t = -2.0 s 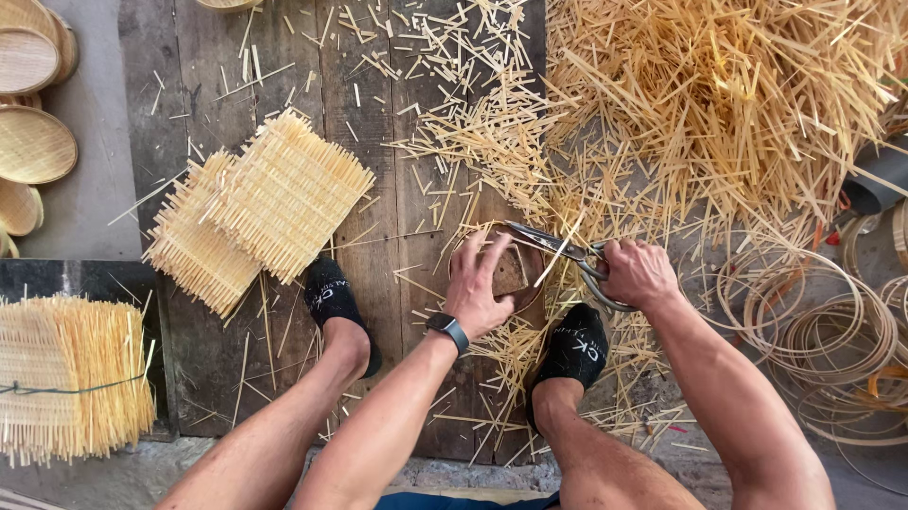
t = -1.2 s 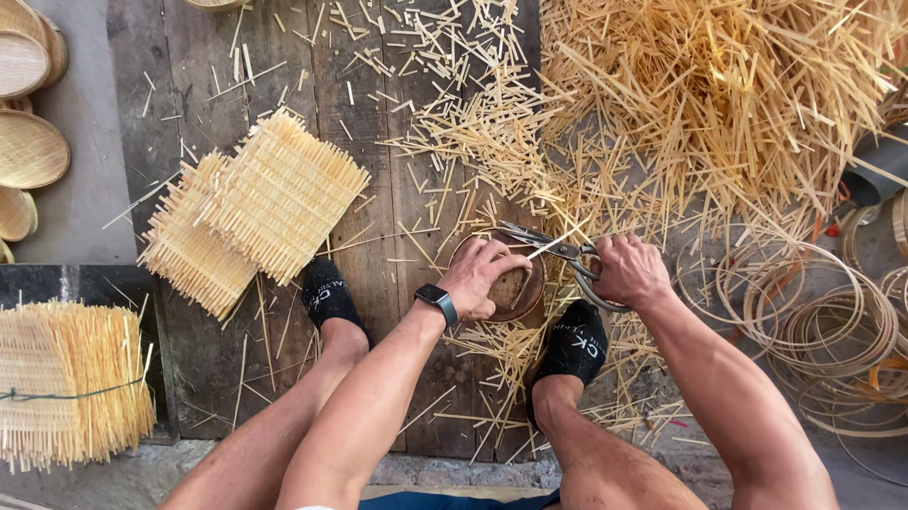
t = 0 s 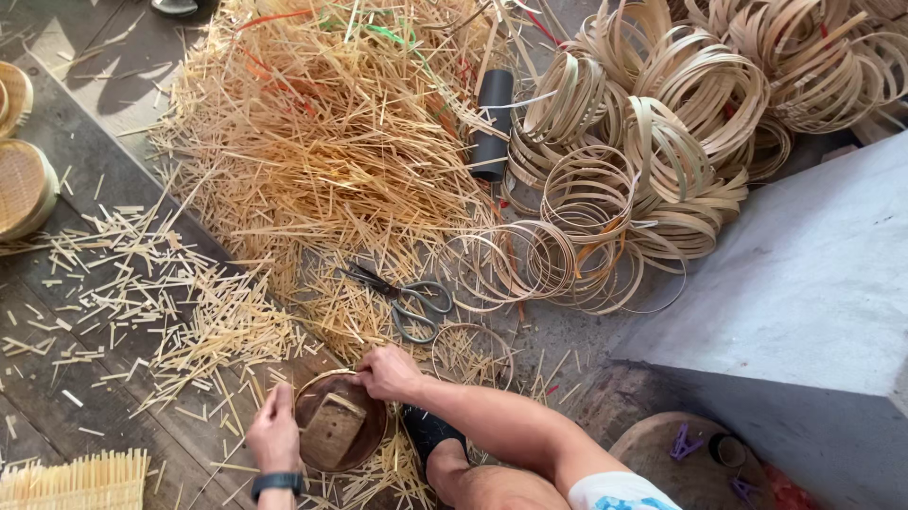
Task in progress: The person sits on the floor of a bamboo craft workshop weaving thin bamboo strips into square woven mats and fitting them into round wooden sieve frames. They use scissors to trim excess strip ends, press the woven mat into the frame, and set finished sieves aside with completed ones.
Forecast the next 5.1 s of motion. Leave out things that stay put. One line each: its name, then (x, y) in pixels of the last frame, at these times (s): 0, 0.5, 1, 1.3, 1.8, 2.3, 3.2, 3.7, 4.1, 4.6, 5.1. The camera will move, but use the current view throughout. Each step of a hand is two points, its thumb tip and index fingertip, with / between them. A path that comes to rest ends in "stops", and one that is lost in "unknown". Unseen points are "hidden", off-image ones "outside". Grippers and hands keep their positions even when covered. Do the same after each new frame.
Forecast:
round dark wooden mold: (338, 424) (338, 423) (326, 414) (340, 412) (377, 385) (383, 371) (334, 408) hidden hidden hidden hidden
round woven bamboo sieve: (336, 419) (340, 422) (327, 417) (292, 419) (310, 441) outside outside stops
woven bamboo mat for a sieve: (74, 484) (74, 484) (74, 484) (74, 484) (74, 484) (74, 484) outside (302, 439) (327, 418) (329, 418) (305, 439)
thin bamboo hoop: (471, 361) (471, 361) (471, 361) (471, 361) (471, 361) (471, 361) (471, 361) (471, 361) (471, 361) (467, 354) (320, 412)
left hand: (289, 384)/(280, 387) (300, 437)/(296, 438) (330, 436)/(331, 425) (309, 441)/(295, 427) (280, 410)/(293, 419) (270, 356)/(255, 362) outside (344, 487)/(340, 447) (295, 451)/(280, 449) (291, 465)/(282, 460) (264, 419)/(294, 398)
right hand: (347, 379)/(355, 370) (364, 388)/(370, 379) (365, 407)/(369, 412) (359, 386)/(360, 362) (395, 371)/(379, 364) (402, 359)/(391, 343) (383, 383)/(386, 394) (368, 363)/(363, 367) (361, 378)/(361, 370) (473, 386)/(461, 359) (415, 368)/(406, 366)

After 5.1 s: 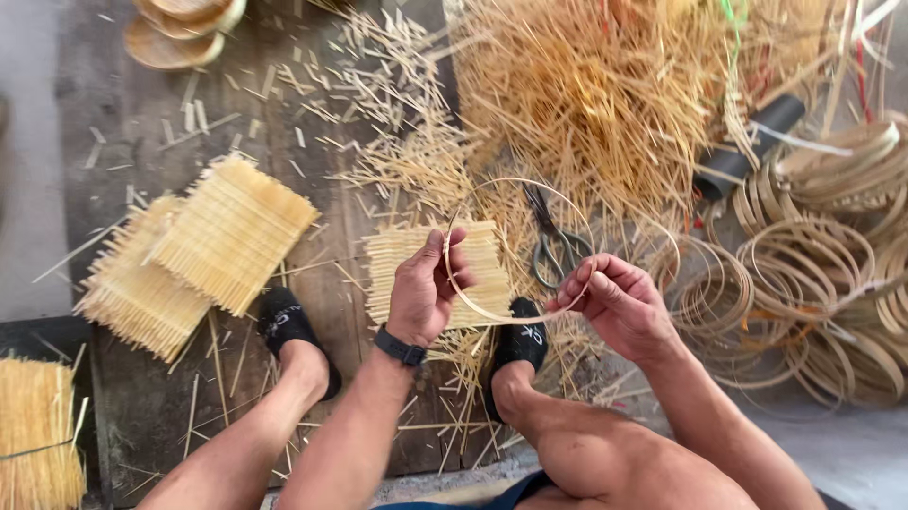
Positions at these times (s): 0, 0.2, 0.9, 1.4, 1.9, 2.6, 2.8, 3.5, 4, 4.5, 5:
thin bamboo hoop: (518, 251) (495, 288) (487, 355) (440, 293) (441, 276) stops
left hand: (435, 237)/(460, 240) (446, 241)/(465, 249) (399, 223)/(423, 284) (374, 217)/(390, 234) (388, 231)/(398, 260) (397, 268)/(390, 262) (396, 277)/(389, 269) (398, 268)/(388, 264) (400, 275)/(391, 272) (432, 235)/(434, 233) (428, 234)/(429, 240)
right hand: (597, 277)/(583, 272) (545, 280)/(563, 227) (449, 278)/(427, 272) (509, 206)/(487, 229) (494, 216)/(509, 249) (478, 258)/(479, 247) (479, 261)/(481, 252) (480, 256)/(481, 248) (479, 253)/(482, 245) (426, 308)/(416, 266) (444, 235)/(445, 237)

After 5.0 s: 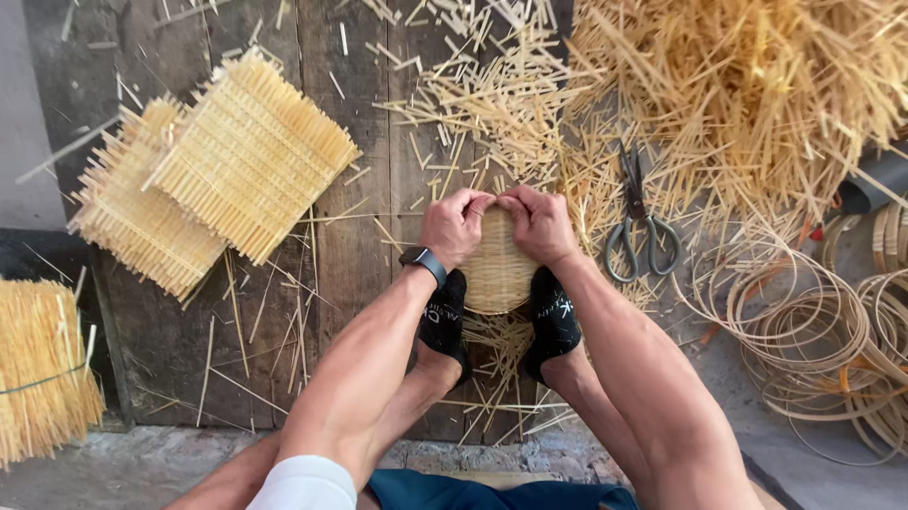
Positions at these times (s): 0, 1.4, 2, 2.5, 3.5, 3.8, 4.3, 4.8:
large metal scissors: (637, 215) (625, 204) (659, 270) (573, 282) (586, 233) (579, 228) (579, 225) (564, 225)
round dark wooden mold: hidden (492, 252) (487, 230) (499, 242) (510, 243) (507, 244) (506, 240) (510, 253)
woven bamboo mat for a sieve: (497, 258) (499, 245) (490, 227) (498, 240) (509, 243) (507, 242) (504, 239) (506, 253)
left hand: (490, 197)/(487, 200) (509, 290)/(471, 233) (508, 243)/(457, 201) (510, 278)/(503, 213) (504, 282)/(518, 221) (489, 277)/(519, 225) (503, 272)/(497, 209) (487, 281)/(522, 229)
right hand: (509, 200)/(507, 201) (615, 247)/(646, 227) (615, 288)/(611, 292) (556, 306)/(569, 321) (607, 249)/(628, 237) (606, 244)/(616, 232) (591, 243)/(623, 229) (587, 247)/(613, 223)

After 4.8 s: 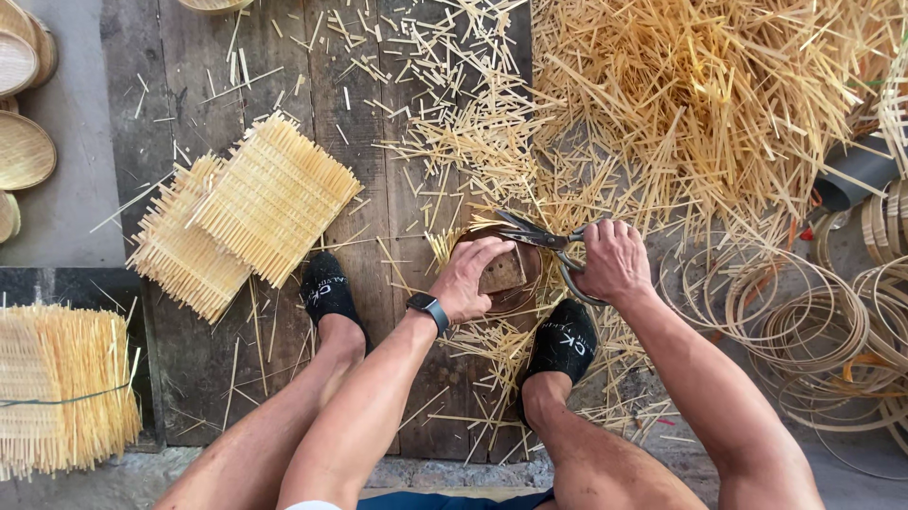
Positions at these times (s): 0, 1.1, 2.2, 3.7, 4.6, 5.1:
large metal scissors: (555, 244) (554, 247) (557, 249) (601, 231) stops
round dark wooden mold: (501, 269) (488, 266) (494, 263) (476, 282) (465, 252) (498, 269)
woven bamboo mat for a sieve: (494, 266) (486, 264) (491, 263) (501, 287) (493, 261) (520, 249)
left hand: (482, 297)/(510, 245) (490, 304)/(491, 234) (485, 299)/(508, 241) (444, 267)/(436, 260) (454, 283)/(452, 274) (475, 252)/(472, 238)
right hand: (578, 262)/(600, 238) (586, 252)/(594, 244) (575, 265)/(601, 245) (516, 281)/(524, 282) (501, 283)/(497, 294) (488, 277)/(520, 252)

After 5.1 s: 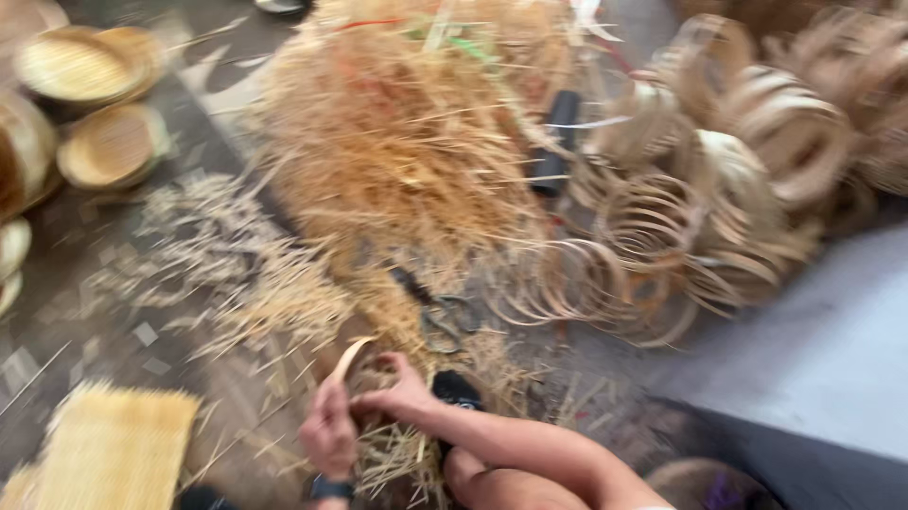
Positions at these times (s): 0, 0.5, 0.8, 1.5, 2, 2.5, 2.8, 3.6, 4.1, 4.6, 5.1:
round dark wooden mold: (372, 385) (396, 376) (408, 367) (402, 370) (360, 384) (363, 379) (363, 379) hidden hidden hidden hidden
woven bamboo mat for a sieve: (352, 368) (326, 384) (311, 408) (13, 149) stops
square woven bamboo mat: (113, 450) (113, 450) (113, 450) (113, 450) (113, 450) (112, 465) (56, 461) (321, 415) stops
square woven bamboo mat: hidden hidden hidden hidden hidden hidden (118, 467) (168, 457) stops
thin bamboo hoop: hidden hidden hidden hidden hidden hidden hidden hidden hidden (532, 280) (351, 348)
left hand: (336, 388)/(332, 376) (353, 368)/(355, 351) (292, 374)/(312, 398) (360, 361)/(379, 376) (244, 422)/(199, 412) (167, 468)/(153, 455) (101, 493)/(92, 477) (378, 450)/(369, 424) (316, 425)/(309, 417) (224, 446)/(192, 461) (365, 358)/(382, 339)
right hand: (358, 402)/(382, 359) (390, 371)/(390, 352) (421, 360)/(410, 354) (420, 362)/(404, 354) (394, 378)/(397, 388) (422, 370)/(416, 379) (425, 359)/(420, 364) (386, 366)/(385, 351) (380, 370)/(384, 350) (535, 321)/(534, 315) (393, 393)/(396, 369)

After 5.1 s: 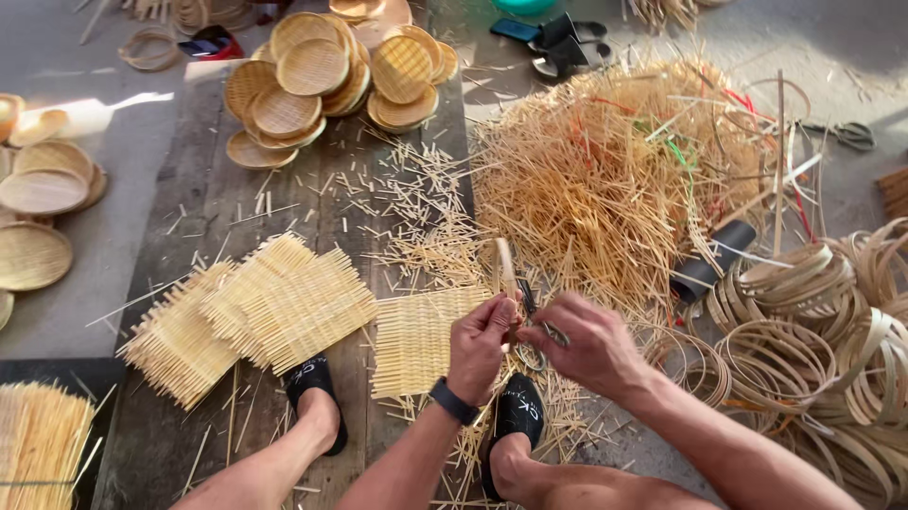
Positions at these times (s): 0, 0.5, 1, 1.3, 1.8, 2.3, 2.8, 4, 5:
thin bamboo hoop: (506, 290) (500, 408) (449, 313) (456, 339) (452, 334) (444, 336) (443, 349) stops
left hand: (508, 305)/(523, 303) (450, 277)/(455, 340) (368, 267)/(397, 274) (406, 273)/(412, 296) (410, 289)/(398, 317) (403, 324)/(401, 315) (405, 346)/(398, 343) (407, 339)/(399, 337) (433, 308)/(435, 311)
right hand: (523, 335)/(534, 320) (478, 343)/(467, 338) (525, 263)/(499, 277) (506, 274)/(507, 304) (502, 287)/(501, 316) (484, 322)/(490, 315) (479, 335)/(484, 326) (478, 328)/(484, 325) (439, 325)/(440, 310)

